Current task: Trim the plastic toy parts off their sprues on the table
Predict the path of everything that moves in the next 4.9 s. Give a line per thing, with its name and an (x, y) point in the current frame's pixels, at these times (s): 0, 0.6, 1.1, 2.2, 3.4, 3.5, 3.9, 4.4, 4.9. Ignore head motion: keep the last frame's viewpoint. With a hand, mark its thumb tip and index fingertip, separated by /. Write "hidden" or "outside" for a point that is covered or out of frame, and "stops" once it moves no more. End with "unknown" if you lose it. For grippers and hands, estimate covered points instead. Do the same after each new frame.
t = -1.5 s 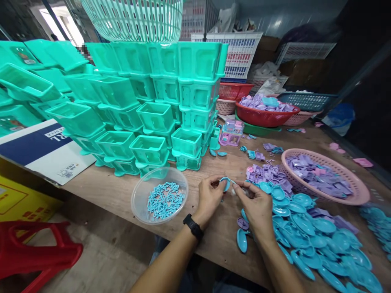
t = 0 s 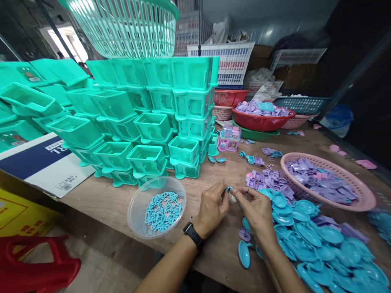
small trimming knife with white-wrapped handle: (233, 197) (264, 201) (225, 202) (241, 206) (257, 204) (258, 207) (220, 217) (228, 217) (247, 207)
blue oval toy part: (221, 160) (226, 168) (213, 185) (229, 198) hidden hidden hidden hidden hidden
blue oval toy part: (211, 160) (211, 160) (211, 160) (211, 160) (211, 160) (211, 160) (210, 181) (215, 188) (233, 202)
left hand: (229, 192)/(233, 193) (223, 172)/(224, 172) (210, 189)/(212, 183) (226, 195)/(231, 196) (223, 190)/(224, 184) (211, 183)/(212, 176) (209, 186)/(211, 185) (207, 190)/(214, 186) (229, 198)/(232, 199)
right hand: (234, 187)/(234, 190) (250, 194)/(248, 196) (224, 205)/(222, 206) (239, 199)/(239, 197) (245, 196)/(243, 199) (248, 200)/(245, 200) (216, 214)/(211, 214) (224, 215)/(220, 215) (250, 202)/(248, 200)

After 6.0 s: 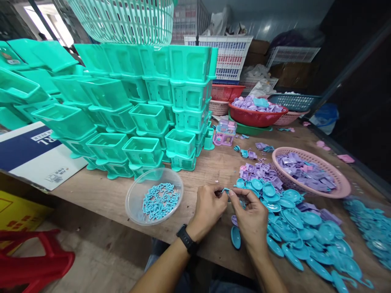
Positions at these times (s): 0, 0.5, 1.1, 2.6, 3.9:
small trimming knife with white-wrapped handle: (239, 201) (236, 204) (271, 213) (364, 259) (346, 223)
pile of blue oval toy parts: (293, 226) (293, 226) (293, 226) (299, 219) (306, 198)
bunch of flat purple toy parts: (260, 173) (260, 173) (260, 173) (268, 169) (251, 209)
left hand: (226, 193)/(227, 201) (222, 197)/(226, 202) (235, 214)/(231, 189) (274, 177)/(277, 172) (239, 184)/(247, 182)
right hand: (230, 192)/(230, 192) (228, 194)/(226, 197) (263, 203)/(256, 202) (292, 238)/(313, 225) (299, 211)/(295, 201)

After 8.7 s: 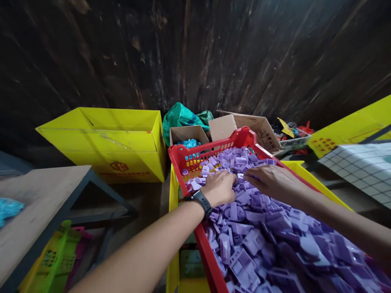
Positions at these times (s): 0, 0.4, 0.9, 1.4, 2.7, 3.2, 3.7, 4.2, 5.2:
small trimming knife with white-wrapped handle: hidden hidden (259, 186) hidden hidden (256, 218) hidden hidden (281, 249)
handful of purple oval toy parts: hidden hidden hidden hidden hidden (253, 197) (251, 207) (250, 217) (271, 219)
left hand: (230, 192)/(233, 185) (217, 191)/(221, 184) (219, 189)/(225, 188) (224, 203)/(227, 201) (211, 189)/(218, 189) (211, 232)/(217, 225) (208, 225)/(213, 223) (209, 227)/(218, 221) (217, 244)/(221, 229)
right hand: (247, 177)/(250, 184) (246, 179)/(247, 182) (237, 173)/(244, 183) (231, 177)/(227, 178) (243, 198)/(246, 203) (238, 206)/(236, 207) (240, 229)/(233, 235) (242, 221)/(237, 224) (250, 228)/(251, 222)

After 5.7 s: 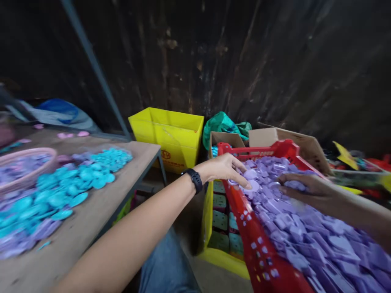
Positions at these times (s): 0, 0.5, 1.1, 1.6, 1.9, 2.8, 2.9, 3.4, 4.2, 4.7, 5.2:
small trimming knife with white-wrapped handle: hidden hidden outside outside outside outside outside outside outside (34, 265) (17, 270)
bunch of flat purple toy parts: (24, 240) (24, 240) (24, 240) (24, 240) (2, 278) outside stops
small handful of purple oval toy parts: (250, 179) outside outside hidden hidden hidden hidden hidden hidden hidden hidden
left hand: (253, 195)/(243, 184) outside outside outside outside outside outside outside outside unknown

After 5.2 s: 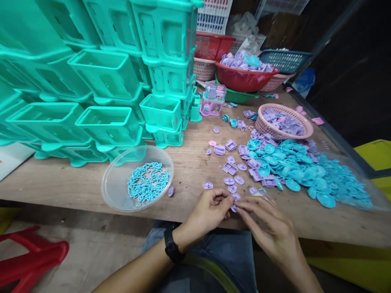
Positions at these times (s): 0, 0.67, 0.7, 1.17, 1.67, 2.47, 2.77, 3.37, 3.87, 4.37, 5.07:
small trimming knife with white-wrapped handle: (279, 209) (275, 199) (275, 199) (269, 197) (254, 207) (227, 226) (244, 211) (247, 200) hidden hidden hidden
left hand: (242, 198)/(234, 205) (228, 192)/(230, 195) (227, 191)/(229, 194) (215, 198)/(220, 199) (174, 208)/(185, 193) (217, 218)/(238, 206) (227, 214)/(235, 203) (225, 213)/(235, 207) (227, 205)/(232, 204) (225, 171)/(226, 169) (233, 190)/(230, 183)
right hand: (240, 210)/(233, 206) (263, 191)/(262, 192) (263, 191)/(261, 192) (259, 192)/(258, 193) (275, 195)/(270, 195) (224, 215)/(220, 215) (240, 208)/(236, 197) (239, 199)/(237, 195) (241, 201)/(237, 198) (248, 169)/(242, 168) (234, 168)/(233, 165)

